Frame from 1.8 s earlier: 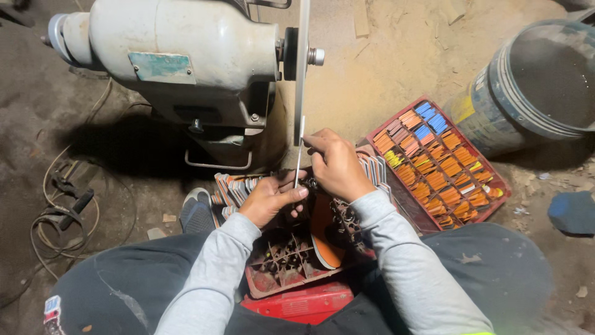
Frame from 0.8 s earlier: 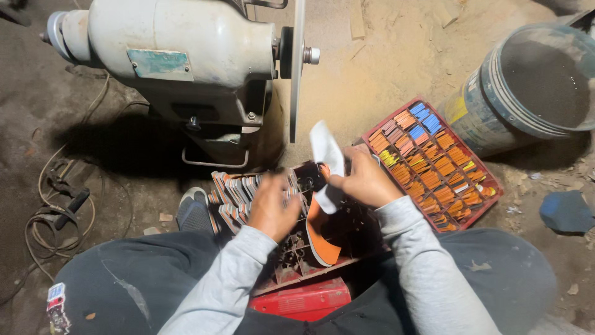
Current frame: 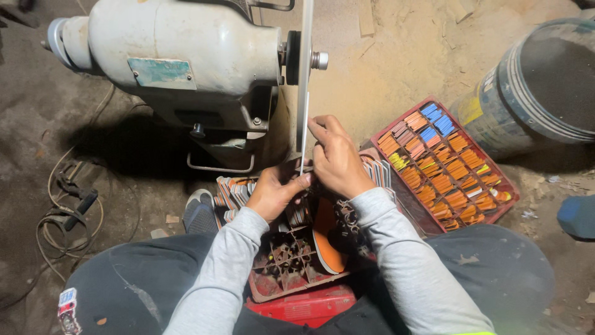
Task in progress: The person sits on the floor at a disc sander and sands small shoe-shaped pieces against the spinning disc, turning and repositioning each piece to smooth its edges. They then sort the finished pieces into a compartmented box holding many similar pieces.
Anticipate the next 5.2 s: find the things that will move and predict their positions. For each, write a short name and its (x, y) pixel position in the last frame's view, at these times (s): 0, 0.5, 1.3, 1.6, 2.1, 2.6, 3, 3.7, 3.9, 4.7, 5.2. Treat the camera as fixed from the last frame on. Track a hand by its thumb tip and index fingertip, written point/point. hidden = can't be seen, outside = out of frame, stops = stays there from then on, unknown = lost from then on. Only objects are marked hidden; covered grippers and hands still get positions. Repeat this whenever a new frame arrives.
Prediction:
white curved shoe-shaped piece: (305, 135) (294, 207) (306, 128) (303, 150) (296, 194) (302, 168) (304, 203) (347, 218) (350, 216) (377, 252) (377, 252)
orange curved shoe-shaped piece: (324, 237) (324, 237) (324, 237) (324, 237) (324, 237) (324, 237) (324, 237) (323, 221) (322, 220) (313, 159) (303, 137)
left hand: (310, 179)/(311, 169) (287, 239)/(286, 213) (309, 173)/(308, 165) (304, 196)/(310, 180) (283, 224)/(282, 198) (304, 214)/(300, 189) (294, 230)/(290, 202) (322, 254)/(330, 244) (332, 258)/(338, 245) (319, 203)/(320, 192) (311, 176)/(308, 180)
right hand: (322, 147)/(308, 120) (323, 198)/(300, 189) (320, 141)/(307, 110) (316, 163)/(305, 134) (323, 192)/(307, 178) (317, 169)/(305, 148) (323, 200)/(315, 175) (356, 231)/(357, 214) (348, 216)/(353, 205) (331, 149)/(322, 137) (320, 140)/(307, 118)

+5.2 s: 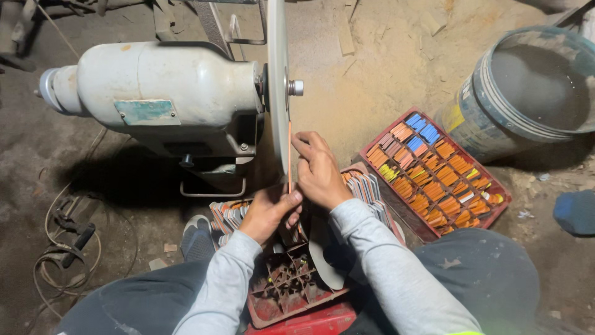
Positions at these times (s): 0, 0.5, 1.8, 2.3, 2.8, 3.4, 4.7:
orange curved shoe-shaped piece: (290, 158) (302, 189) (298, 186) (290, 162) (280, 212) (308, 209) (291, 195)
left hand: (301, 195)/(299, 200) (304, 227)/(296, 204) (302, 223)/(299, 207) (295, 198)/(294, 201) (255, 243)/(249, 215) (304, 250)/(287, 215) (302, 232)/(280, 207)
right hand: (307, 160)/(293, 139) (327, 179)/(309, 166) (317, 185)/(302, 163) (303, 168)/(290, 136) (315, 227)/(298, 202) (328, 210)/(324, 192) (318, 199)/(299, 195)

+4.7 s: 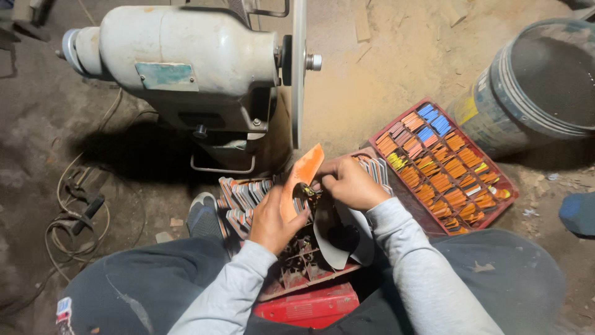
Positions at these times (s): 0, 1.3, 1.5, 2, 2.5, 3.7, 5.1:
orange curved shoe-shaped piece: (299, 175) (305, 177) (304, 152) (302, 148) (295, 183) (301, 146) (301, 153)
left hand: (308, 212)/(288, 186) (312, 216)/(293, 181) (316, 192)/(311, 171) (307, 188)/(314, 177) (289, 222)/(270, 187) (306, 190)/(306, 169) (305, 201)/(310, 184)
right hand: (326, 180)/(308, 174) (325, 171)/(317, 166) (321, 155)/(310, 143) (316, 156)/(305, 142) (317, 192)/(305, 186) (318, 157)/(305, 132) (314, 168)/(304, 142)

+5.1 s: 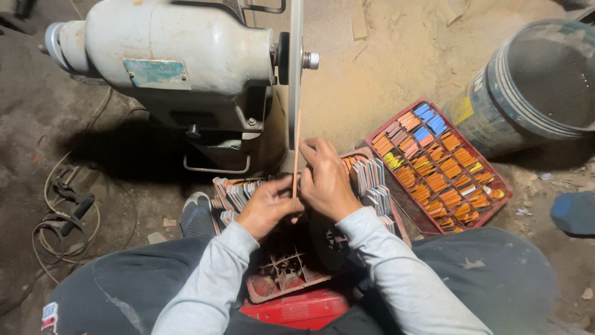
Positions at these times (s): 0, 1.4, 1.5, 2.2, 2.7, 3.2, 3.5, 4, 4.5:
orange curved shoe-shaped piece: (297, 154) (289, 192) (291, 191) (316, 198) (300, 146) (297, 158) (297, 178) (297, 153) (301, 176)
left hand: (302, 202)/(306, 184) (278, 232)/(272, 206) (268, 227)/(262, 201) (298, 225)/(289, 181) (307, 181)/(307, 168) (300, 197)/(308, 187) (304, 218)/(287, 191) (303, 190)/(310, 181) (304, 216)/(292, 185)
right hand: (310, 168)/(300, 142) (310, 211)/(293, 186) (307, 224)/(298, 187) (335, 198)/(325, 188) (321, 147)/(307, 127) (317, 167)/(300, 146) (324, 180)/(309, 177) (316, 154)/(300, 137) (322, 170)/(313, 165)

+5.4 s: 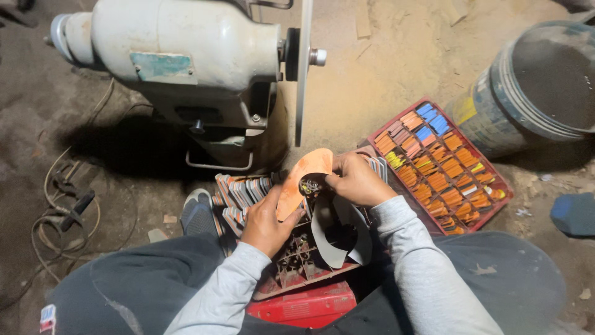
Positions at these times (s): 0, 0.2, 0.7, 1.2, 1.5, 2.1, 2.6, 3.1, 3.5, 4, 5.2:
orange curved shoe-shaped piece: (298, 175) (306, 166) (302, 165) (307, 157) (302, 159) (303, 188) (332, 158) (315, 144) (304, 129) (304, 178) (301, 185)
left hand: (303, 212)/(286, 187) (311, 205)/(302, 182) (306, 206)/(312, 193) (315, 189)/(309, 168) (309, 185)/(313, 177) (288, 206)/(289, 172) (335, 213)/(311, 176) (312, 184)/(301, 163) (303, 172)/(305, 161) (289, 213)/(285, 188) (290, 218)/(286, 196)
right hand: (329, 178)/(319, 176) (328, 159)/(319, 150) (315, 164)/(305, 151) (323, 147)/(317, 140) (321, 150)/(307, 135) (321, 190)/(319, 185) (337, 166)/(347, 165) (326, 159)/(320, 130) (321, 142)/(307, 112) (319, 182)/(312, 170) (331, 182)/(310, 173)

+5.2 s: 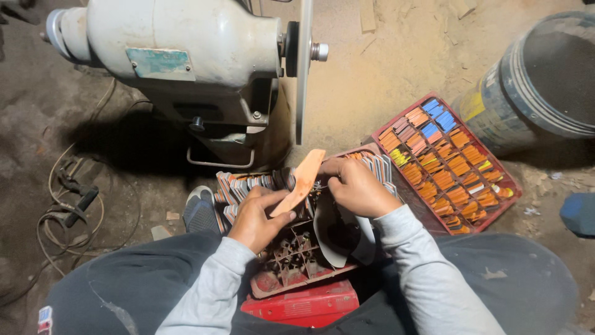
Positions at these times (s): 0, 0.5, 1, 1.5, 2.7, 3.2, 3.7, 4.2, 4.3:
orange curved shoe-shaped piece: (303, 183) (303, 152) (312, 187) (319, 180) (345, 201) (366, 222) (361, 224) stops
grey curved shoe-shaped piece: (324, 238) (324, 238) (324, 238) (324, 238) (326, 220) (347, 236) (332, 203) (309, 148) (307, 138)
left hand: (292, 217)/(288, 194) (307, 193)/(308, 177) (301, 219)/(292, 195) (303, 213)/(298, 188) (319, 249)/(328, 238) (344, 253)/(340, 231) (332, 227)/(316, 191) (316, 188)/(314, 172) (312, 177)/(310, 164)
right hand: (334, 180)/(312, 171) (320, 154)/(305, 138) (332, 192)/(310, 179) (333, 188)/(317, 173) (356, 211)/(358, 205) (353, 185)/(356, 197) (341, 185)/(343, 170) (320, 142)/(312, 129) (316, 141)/(309, 118)

